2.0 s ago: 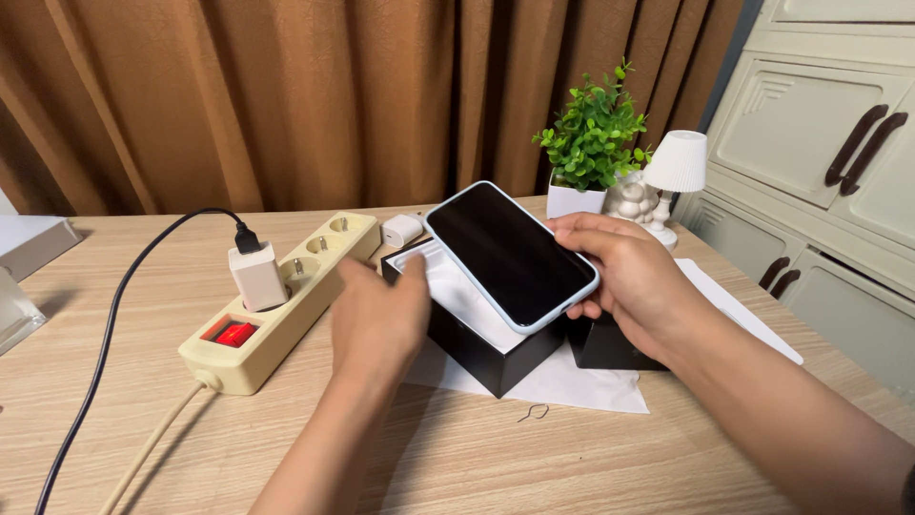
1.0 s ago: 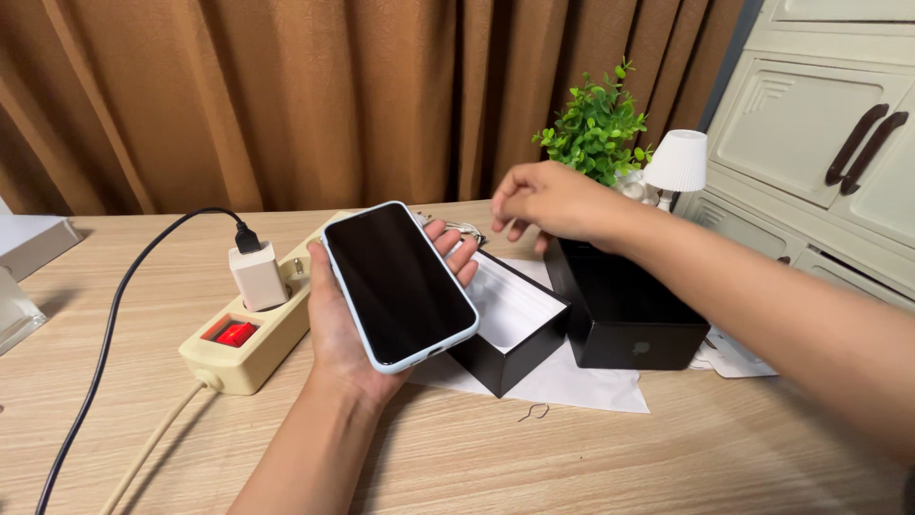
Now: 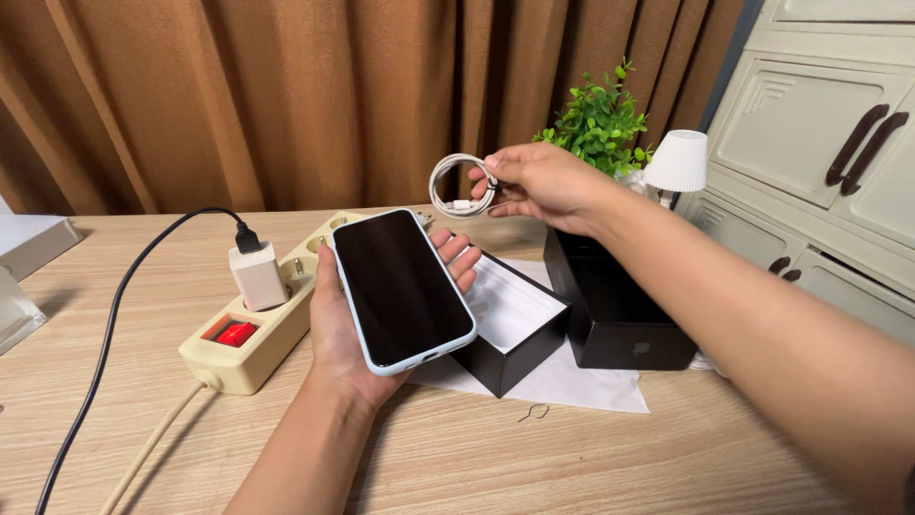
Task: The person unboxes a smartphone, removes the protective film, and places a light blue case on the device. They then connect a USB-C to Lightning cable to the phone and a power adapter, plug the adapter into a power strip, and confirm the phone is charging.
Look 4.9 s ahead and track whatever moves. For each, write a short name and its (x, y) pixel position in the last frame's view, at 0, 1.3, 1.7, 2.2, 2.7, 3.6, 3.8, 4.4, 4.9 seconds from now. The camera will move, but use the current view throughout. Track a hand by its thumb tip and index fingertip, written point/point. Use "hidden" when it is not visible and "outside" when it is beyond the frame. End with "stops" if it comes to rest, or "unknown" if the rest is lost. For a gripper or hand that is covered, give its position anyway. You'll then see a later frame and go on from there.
smartphone in light blue case: (403, 289) (423, 253) (455, 250) (469, 273) (483, 276) stops
white charging cable: (463, 186) (544, 299) (552, 284) (549, 264) (545, 221) (451, 184) (444, 185) (438, 237) (415, 234)
long black twist tie: (492, 183) hidden hidden hidden hidden (475, 152) (469, 148) (459, 197) (441, 204)
left hand: (314, 244)/(438, 227) (333, 212)/(462, 208) (365, 206)/(442, 223) (325, 242)/(372, 269) (366, 222)/(356, 225) (409, 195)/(437, 203) (407, 188)/(430, 195) (446, 205)/(433, 220) (429, 211)/(410, 222)
right hand: (489, 160)/(475, 178) (423, 280)/(444, 242) (460, 283)/(496, 240) (512, 298)/(461, 241) (489, 214)/(464, 189) (496, 146)/(483, 135) (489, 140)/(486, 140) (471, 189)/(475, 195) (451, 205)/(440, 199)

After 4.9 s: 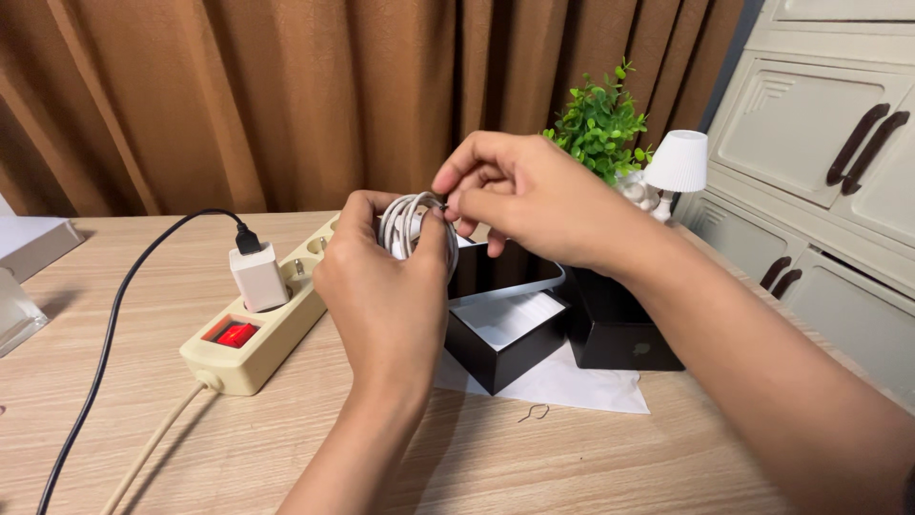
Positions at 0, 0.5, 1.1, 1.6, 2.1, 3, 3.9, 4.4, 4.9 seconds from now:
white charging cable: (416, 232) (425, 235) (411, 217) (389, 211) (418, 220) (412, 224) (405, 214) stops
long black twist tie: (442, 202) (448, 204) (455, 207) (422, 186) (464, 197) (455, 202) (443, 186) (449, 194) (439, 194)
left hand: (430, 209)/(411, 220) (448, 194)/(423, 208) (422, 188)/(418, 173) (373, 185)/(406, 181) (439, 199)/(447, 194) (439, 205)/(437, 199) (411, 194)/(421, 192) (432, 198)/(424, 176) (413, 198)/(426, 197)
right hand: (452, 203)/(441, 197) (460, 204)/(465, 206) (474, 186)/(468, 200) (465, 199)/(462, 199) (475, 187)/(470, 185) (466, 209)/(471, 199) (467, 181)/(463, 173) (464, 182)/(458, 208) (455, 198)/(460, 192)

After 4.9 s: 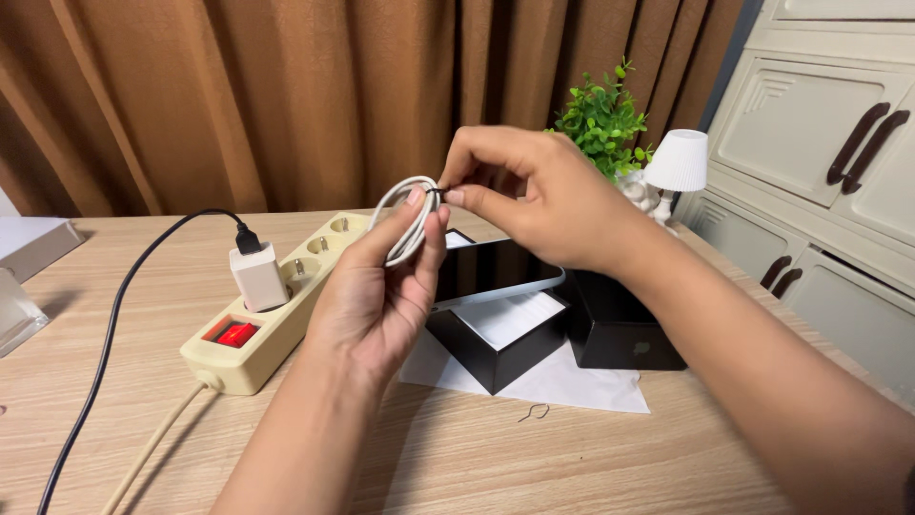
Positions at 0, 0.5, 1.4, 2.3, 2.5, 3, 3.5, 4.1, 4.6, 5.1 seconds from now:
white charging cable: (405, 219) (399, 213) (399, 216) (393, 217) (382, 219) (422, 226) (432, 226) (440, 223) (460, 201) (461, 177)
long black twist tie: (437, 193) (450, 184) (429, 165) (466, 185) (487, 160) (464, 160) (462, 160) (400, 277) (363, 346) (358, 412)
left hand: (412, 197)/(425, 196) (421, 190)/(421, 184) (394, 179)/(414, 189) (417, 201)/(413, 193) (405, 204)/(405, 197) (420, 187)/(441, 182) (427, 187)/(461, 183) (390, 158)/(433, 182) (333, 287)/(339, 325) (404, 167)/(442, 185)
right hand: (453, 197)/(458, 190) (459, 159)/(456, 156) (440, 183)/(434, 178) (487, 156)/(488, 131) (514, 150)/(511, 138) (497, 171)/(490, 174) (481, 175)/(465, 187) (468, 192)/(454, 182) (489, 171)/(479, 166) (485, 164)/(473, 164)

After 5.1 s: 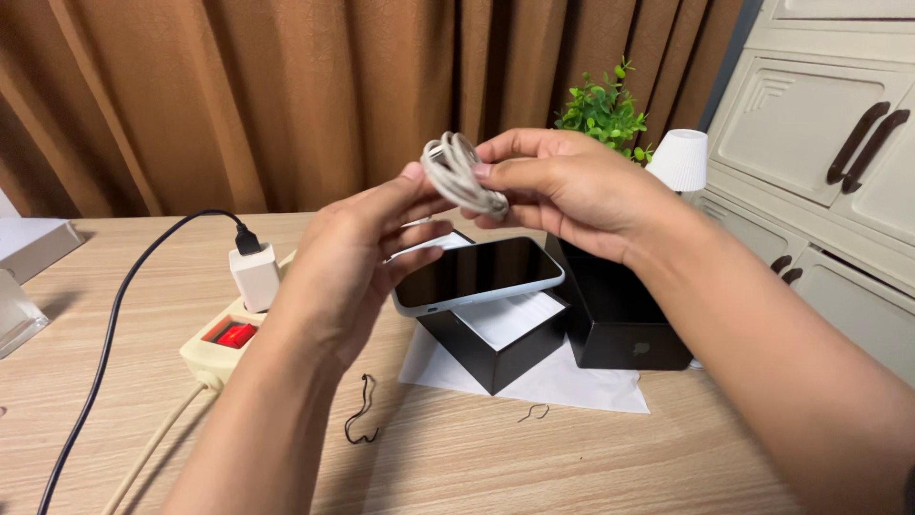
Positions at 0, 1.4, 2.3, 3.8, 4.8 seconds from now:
white charging cable: (462, 176) (428, 214) (456, 248) (560, 212) (542, 321)
left hand: (405, 166)/(443, 185) (372, 184)/(386, 173) (409, 197)/(429, 195) (417, 184)/(410, 167) (466, 221)/(460, 231)
right hand: (486, 163)/(474, 163) (554, 165)/(544, 159) (555, 220)/(590, 252) (550, 153)/(542, 170) (637, 65)/(660, 108)

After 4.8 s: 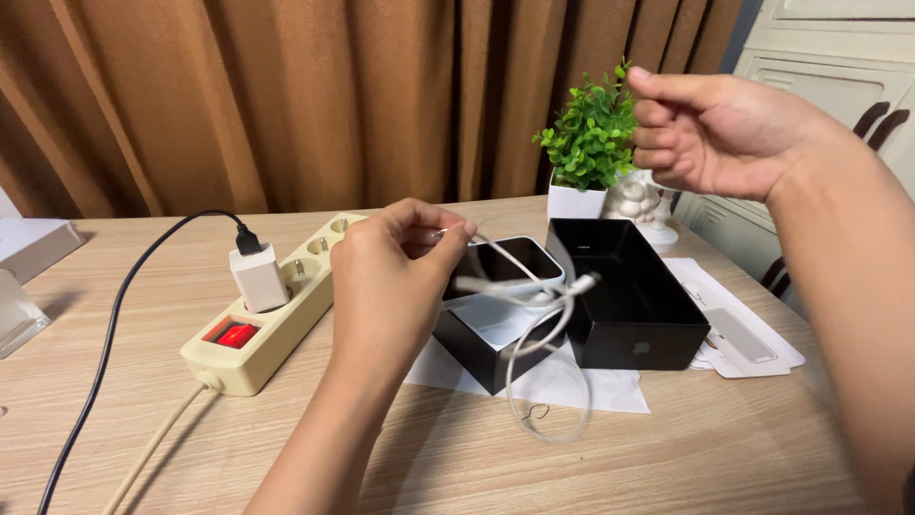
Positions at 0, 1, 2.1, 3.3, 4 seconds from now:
white charging cable: (540, 322) (540, 293) (548, 294) stops
white USB-C power adapter: (407, 228) (407, 228) (412, 225) (423, 176) (412, 191)
left hand: (465, 223)/(459, 232) (386, 238)/(386, 234) (419, 232)/(386, 221) (381, 142)/(447, 173) (369, 174)/(433, 195)
right hand: (635, 66)/(658, 110) (537, 152)/(535, 168) (559, 148)/(554, 162) (513, 142)/(508, 141) (487, 153)/(488, 153)

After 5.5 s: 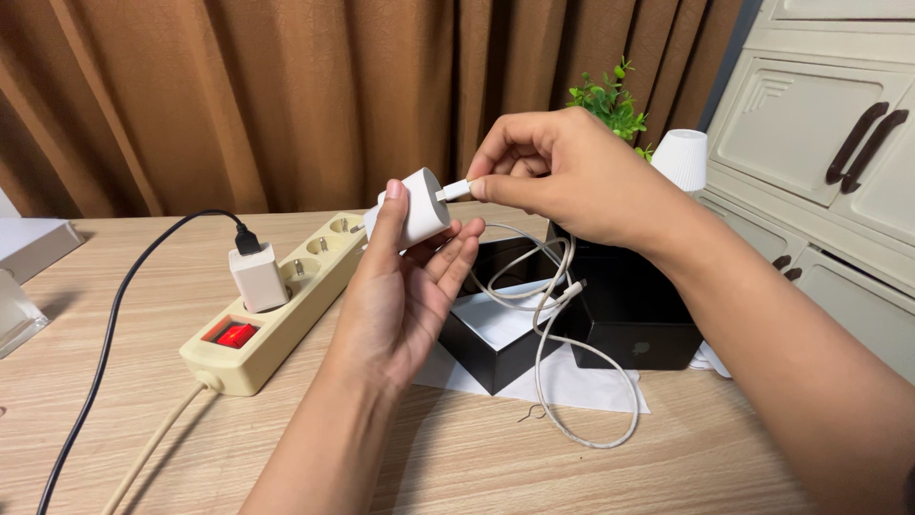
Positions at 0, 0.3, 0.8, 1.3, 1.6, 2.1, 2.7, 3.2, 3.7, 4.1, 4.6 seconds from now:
white charging cable: (550, 293) (550, 293) (550, 293) (547, 293) (546, 294) (545, 294) (542, 286) (541, 282) (509, 270) (474, 233) (480, 175)
white USB-C power adapter: (410, 209) (411, 209) (413, 211) (411, 212) (407, 210) (405, 210) (421, 202) (438, 229) (379, 197) (319, 169) (321, 214)
left hand: (390, 185)/(441, 207) (396, 186)/(444, 202) (401, 188)/(446, 204) (401, 184)/(444, 206) (398, 181)/(442, 204) (397, 180)/(439, 206) (426, 191)/(435, 196) (458, 226)/(438, 210) (403, 205)/(393, 177) (320, 164)/(313, 145) (320, 211)/(310, 189)
right hand: (476, 190)/(480, 187) (473, 190)/(478, 186) (472, 192)/(476, 188) (470, 195)/(477, 191) (468, 194)/(475, 191) (467, 195)/(469, 193) (479, 170)/(477, 180) (470, 173)/(467, 175) (456, 185)/(459, 142) (480, 220)/(491, 228) (530, 125)/(536, 161)

